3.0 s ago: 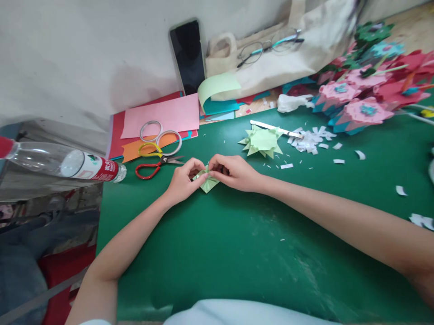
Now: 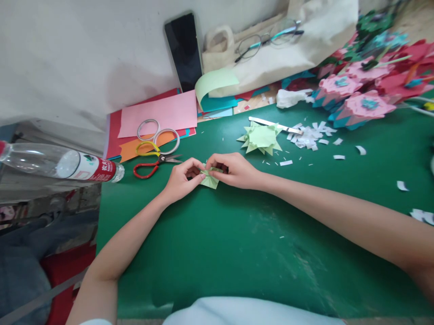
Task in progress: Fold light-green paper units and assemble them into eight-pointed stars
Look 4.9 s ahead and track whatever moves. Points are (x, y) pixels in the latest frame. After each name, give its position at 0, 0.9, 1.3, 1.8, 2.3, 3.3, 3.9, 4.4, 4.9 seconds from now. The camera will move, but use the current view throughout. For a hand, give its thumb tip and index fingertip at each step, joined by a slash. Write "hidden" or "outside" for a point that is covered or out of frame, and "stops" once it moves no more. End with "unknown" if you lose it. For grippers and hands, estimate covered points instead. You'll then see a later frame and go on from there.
left hand: (207, 175)/(204, 171) (207, 174)/(205, 171) (207, 174)/(204, 170) (204, 169)/(200, 166) (205, 168)/(203, 165) (212, 174)/(211, 168) (210, 169)/(209, 172) (204, 164)/(202, 169) (205, 170)/(206, 171)
right hand: (210, 172)/(208, 171) (210, 172)/(208, 171) (210, 171)/(209, 170) (208, 172)/(206, 167) (208, 172)/(207, 165) (211, 165)/(211, 168) (211, 165)/(212, 169) (205, 175)/(213, 173) (207, 175)/(217, 176)

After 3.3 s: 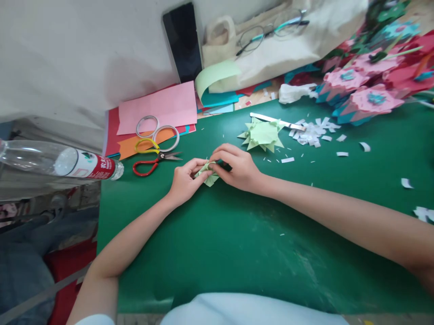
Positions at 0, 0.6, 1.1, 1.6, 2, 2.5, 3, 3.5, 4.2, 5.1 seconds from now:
light-green folded paper unit: (208, 174) (209, 176) (206, 171) (209, 175) (211, 176) (213, 177) (219, 182) stops
left hand: (213, 172)/(211, 165) (210, 166)/(209, 170) (204, 161)/(202, 166) (205, 168)/(206, 169) (203, 169)/(206, 169) (203, 170)/(205, 171) (211, 175)/(206, 175) (208, 174)/(208, 175) (210, 173)/(209, 175) (210, 170)/(208, 174)
right hand: (211, 162)/(211, 165) (211, 162)/(212, 166) (205, 172)/(213, 171) (207, 173)/(218, 174) (206, 172)/(215, 174) (208, 173)/(220, 176) (215, 179)/(224, 181) (214, 177)/(222, 181) stops

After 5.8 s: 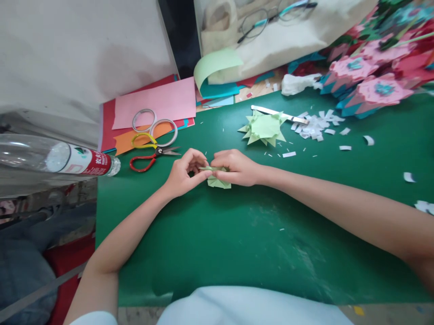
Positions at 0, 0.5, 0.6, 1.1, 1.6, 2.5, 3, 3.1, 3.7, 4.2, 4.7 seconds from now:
light-green folded paper unit: (218, 179) (216, 179) (216, 180) (217, 179) (213, 174) (205, 166) stops
left hand: (213, 172)/(205, 165) (210, 169)/(208, 174) (210, 168)/(207, 175) (207, 164)/(202, 172) (203, 161)/(201, 168) (206, 167)/(201, 152) (208, 169)/(203, 157) stops
right hand: (211, 172)/(224, 176) (212, 173)/(221, 177) (211, 173)/(222, 177) (211, 173)/(227, 175) (207, 172)/(212, 175) (209, 166)/(206, 158) (208, 161)/(208, 159) (208, 161)/(209, 159) (209, 160)/(209, 159) stops

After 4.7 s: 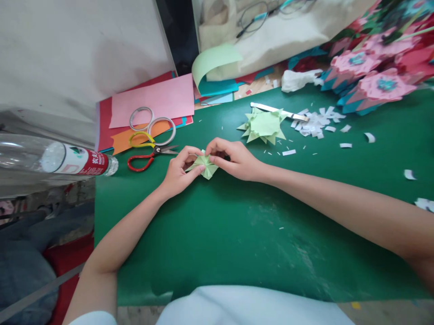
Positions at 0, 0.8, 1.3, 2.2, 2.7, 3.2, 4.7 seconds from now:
right hand: (210, 158)/(209, 157) (211, 155)/(212, 159) (209, 156)/(208, 159) (208, 160)/(202, 157) (210, 158)/(206, 160) (207, 156)/(207, 156) (206, 166)/(207, 160)

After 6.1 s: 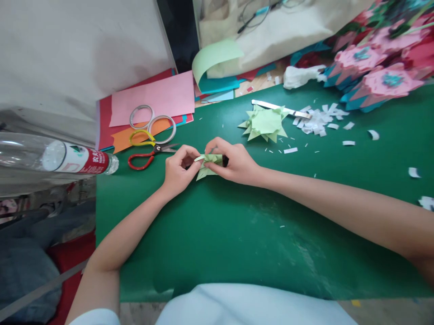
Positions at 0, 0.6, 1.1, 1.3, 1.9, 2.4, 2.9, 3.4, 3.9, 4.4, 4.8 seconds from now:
right hand: (206, 163)/(208, 157) (206, 160)/(209, 159) (207, 159)/(210, 159) (209, 159)/(210, 160) (213, 162)/(214, 163) (213, 163)/(215, 163) (208, 160)/(213, 163) stops

